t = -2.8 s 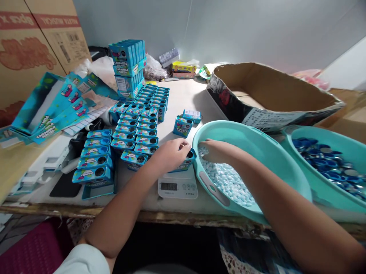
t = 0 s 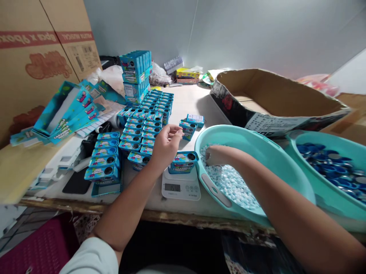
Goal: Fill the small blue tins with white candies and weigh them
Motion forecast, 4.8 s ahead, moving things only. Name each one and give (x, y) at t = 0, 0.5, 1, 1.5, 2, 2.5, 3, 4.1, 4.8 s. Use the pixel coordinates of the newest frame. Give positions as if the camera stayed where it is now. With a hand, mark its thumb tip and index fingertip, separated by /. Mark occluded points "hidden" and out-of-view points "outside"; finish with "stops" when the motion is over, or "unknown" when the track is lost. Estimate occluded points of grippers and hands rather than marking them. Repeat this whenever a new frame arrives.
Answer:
left hand: (180, 130)/(181, 131) (182, 133)/(183, 135) (182, 132)/(183, 134) (183, 133)/(183, 135) (183, 134)/(184, 136) (182, 133)/(183, 135) (181, 131)/(182, 134) (181, 131)/(181, 134) (153, 187)/(159, 186)
right hand: (207, 166)/(209, 163) (208, 166)/(208, 163) (210, 166)/(209, 165) (207, 166)/(208, 166) (207, 165)/(208, 164) (206, 165)/(208, 164) (220, 171)/(219, 169) (218, 156)/(222, 155) (229, 224)/(218, 226)

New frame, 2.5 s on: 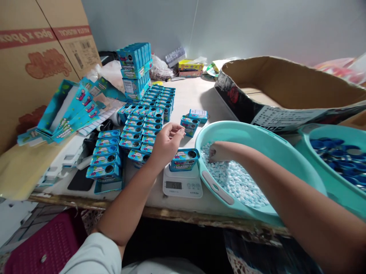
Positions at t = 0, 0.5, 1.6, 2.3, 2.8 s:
small blue candy tin: (184, 159) (184, 159) (184, 159) (184, 159) (176, 158)
left hand: (182, 130)/(183, 132) (181, 128)/(182, 131) (180, 128)/(181, 131) (151, 187)/(157, 185) (134, 205)/(138, 202)
right hand: (209, 162)/(211, 161) (224, 168)/(222, 166) (222, 152)/(226, 152) (230, 225)/(218, 227) (182, 161)/(176, 147)

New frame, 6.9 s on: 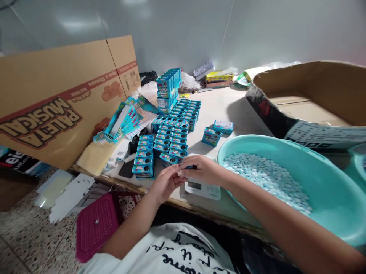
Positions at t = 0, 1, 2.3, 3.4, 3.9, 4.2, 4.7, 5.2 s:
handful of shiny blue lids: (190, 167) (198, 156) (197, 155) (197, 155) (197, 155) (197, 155) (197, 156) (194, 159)
small round blue lid: hidden hidden (188, 152) (163, 185) (162, 189) (142, 160) hidden hidden
left hand: (180, 164)/(181, 167) (149, 152)/(143, 151) (191, 156)/(189, 147) (165, 184)/(165, 185) (158, 188)/(161, 189) (145, 160)/(145, 160) (148, 159)/(136, 145) (171, 160)/(169, 151)
right hand: (176, 172)/(177, 175) (189, 146)/(191, 152) (187, 150)/(186, 157) (186, 145)/(189, 153) (186, 145)/(190, 154) (186, 146)/(190, 154) (186, 146)/(190, 154) (183, 149)/(187, 158)

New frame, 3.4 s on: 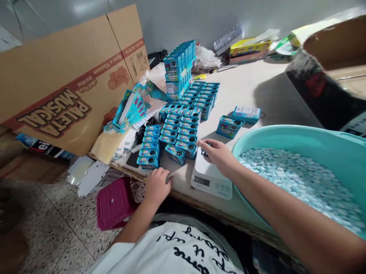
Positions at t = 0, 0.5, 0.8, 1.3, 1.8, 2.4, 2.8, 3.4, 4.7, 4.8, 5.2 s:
small blue candy tin: (148, 161) (148, 161) (148, 161) (148, 161) (148, 161) (148, 161) (148, 161) (148, 161) (151, 161) (149, 157) (152, 145)
row of blue candy tins: (150, 142) (150, 142) (150, 142) (150, 142) (150, 142) (150, 142) (150, 142) (150, 142) (152, 141) (153, 138) (157, 128)
small round blue lid: (168, 178) (167, 181) (146, 152) hidden hidden hidden hidden hidden hidden hidden hidden
small round blue lid: hidden hidden hidden hidden (174, 152) (172, 154) (147, 165) hidden hidden hidden hidden
left hand: (170, 177)/(170, 178) (163, 180)/(166, 181) (149, 152)/(149, 153) (154, 151)/(143, 137) (176, 154)/(174, 144) (173, 156)/(174, 159) (147, 164)/(151, 161) (153, 170)/(153, 161) (159, 165)/(141, 153) (157, 162)/(141, 149) (159, 151)/(146, 137)
right hand: (193, 138)/(197, 147) (194, 138)/(198, 148) (193, 139)/(198, 148) (193, 139)/(198, 148) (189, 143)/(194, 152) (194, 140)/(195, 150) (193, 141)/(195, 150) (192, 145)/(197, 154) (190, 147)/(198, 155) stops

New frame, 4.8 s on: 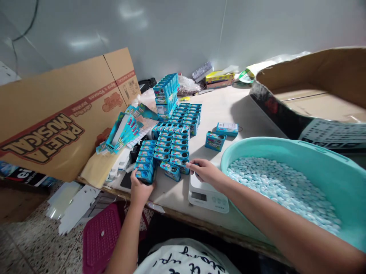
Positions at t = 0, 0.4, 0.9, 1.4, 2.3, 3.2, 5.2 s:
small blue candy tin: (144, 175) (146, 162) stops
row of blue candy tins: (146, 155) (150, 145) stops
small blue candy tin: (170, 170) (170, 170) (170, 170) (173, 169) (161, 166) stops
handful of shiny blue lids: (196, 167) (196, 167) (195, 167) (194, 169) (251, 229) (233, 225) (237, 226)
bunch of flat blue cartons: (127, 132) (127, 132) (127, 132) (127, 132) (127, 132) (127, 132) (135, 131)
left hand: (152, 180)/(135, 168) (154, 168)/(140, 155) (168, 180)/(159, 163) (179, 175)/(176, 164) (169, 170)/(168, 163) (220, 237)/(221, 229) (119, 131)/(125, 138)
right hand: (183, 163)/(190, 169) (183, 163)/(190, 169) (185, 161)/(190, 168) (181, 166)/(187, 173) (239, 215)/(242, 217) (225, 218)/(221, 215) (228, 216)/(226, 215)

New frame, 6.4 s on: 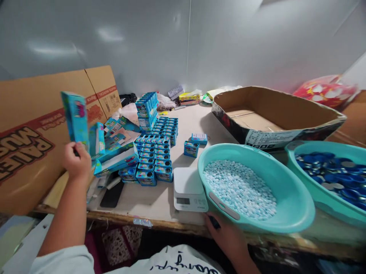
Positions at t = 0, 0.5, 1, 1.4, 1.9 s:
bunch of flat blue cartons: (77, 122) (101, 143) stops
open blue display box: (117, 160) (128, 151) (120, 139) (132, 148) (126, 151)
left hand: (79, 147)/(78, 147) (126, 163)/(125, 163) (119, 143)/(118, 145) (131, 155)/(131, 158) (130, 155)/(130, 158)

